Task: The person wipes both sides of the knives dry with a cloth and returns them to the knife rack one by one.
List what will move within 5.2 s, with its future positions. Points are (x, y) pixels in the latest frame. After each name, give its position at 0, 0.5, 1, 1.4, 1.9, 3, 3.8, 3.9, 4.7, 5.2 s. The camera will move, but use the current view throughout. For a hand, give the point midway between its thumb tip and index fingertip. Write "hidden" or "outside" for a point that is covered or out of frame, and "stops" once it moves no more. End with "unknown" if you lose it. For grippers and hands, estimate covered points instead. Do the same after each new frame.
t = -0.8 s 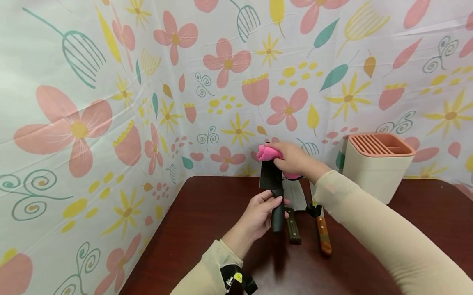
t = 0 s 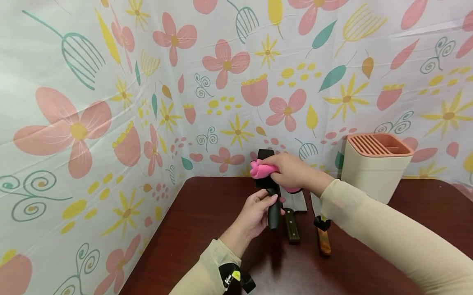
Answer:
pink cloth: (271, 173) (269, 184) (276, 188) (283, 188) (287, 165) (280, 163) (274, 172) (274, 172) (272, 187) (277, 190)
right hand: (272, 169) (273, 183) (274, 183) (275, 181) (279, 156) (281, 155) (277, 165) (276, 167) (272, 183) (275, 186)

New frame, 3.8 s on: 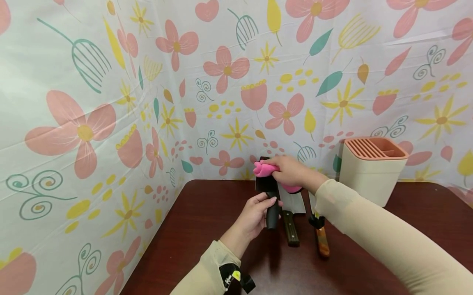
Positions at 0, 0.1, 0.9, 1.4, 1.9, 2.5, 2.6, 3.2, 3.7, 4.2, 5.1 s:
pink cloth: (273, 174) (273, 175) (271, 189) (276, 192) (282, 192) (290, 186) (292, 182) (294, 155) (280, 160) (275, 168) (274, 184)
right hand: (276, 168) (275, 169) (271, 184) (274, 188) (274, 186) (280, 179) (282, 175) (285, 147) (282, 151) (278, 162) (275, 180)

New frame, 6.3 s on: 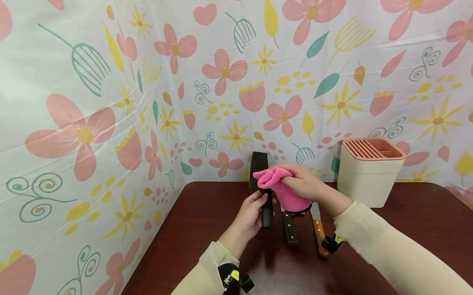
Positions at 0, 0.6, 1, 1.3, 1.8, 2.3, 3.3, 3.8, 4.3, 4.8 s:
pink cloth: (283, 188) (278, 203) (276, 207) (276, 210) (278, 216) (277, 229) (287, 209) (285, 212) (283, 217) (284, 223)
right hand: (276, 178) (277, 192) (282, 200) (283, 204) (286, 210) (285, 222) (290, 198) (289, 203) (288, 208) (288, 214)

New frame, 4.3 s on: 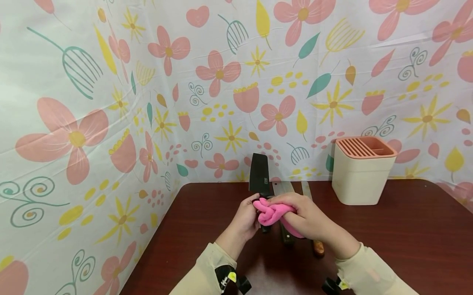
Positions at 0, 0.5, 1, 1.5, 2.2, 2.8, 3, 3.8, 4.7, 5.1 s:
pink cloth: (278, 216) (279, 222) (279, 230) (289, 225) (280, 210) (280, 216) (280, 219) (276, 226) (283, 232) (326, 233)
right hand: (283, 207) (282, 213) (280, 221) (288, 211) (284, 202) (284, 208) (283, 210) (278, 216) (287, 222) (325, 225)

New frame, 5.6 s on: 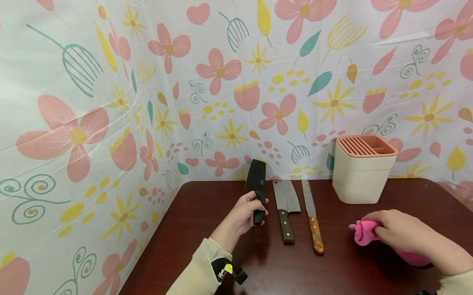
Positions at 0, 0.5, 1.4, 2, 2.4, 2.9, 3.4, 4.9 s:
black kitchen knife: (258, 190) (263, 191) (255, 175) (252, 176) (255, 167) (269, 129) (302, 110) (340, 113)
pink cloth: (383, 239) (385, 243) (385, 244) (388, 244) (399, 244) stops
left hand: (273, 199) (275, 201) (261, 192) (253, 180) (254, 160) (267, 110) (305, 84) (349, 83)
right hand: (375, 226) (382, 232) (381, 232) (381, 231) (383, 204) (386, 157) (377, 160) (377, 158)

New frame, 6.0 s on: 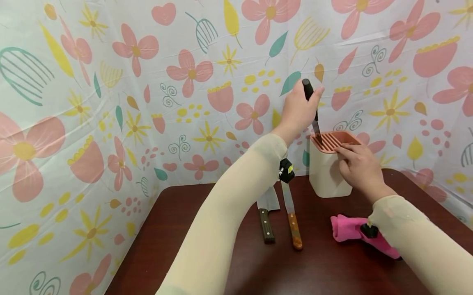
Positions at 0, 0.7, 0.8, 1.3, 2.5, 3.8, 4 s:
black kitchen knife: (315, 122) (322, 138) (322, 139) (323, 141) stops
left hand: (324, 90) (331, 117) (331, 119) (332, 119) (334, 125) (263, 213) (266, 216)
right hand: (347, 152) (347, 152) (347, 152) (347, 152) (347, 153) (361, 225) (358, 226)

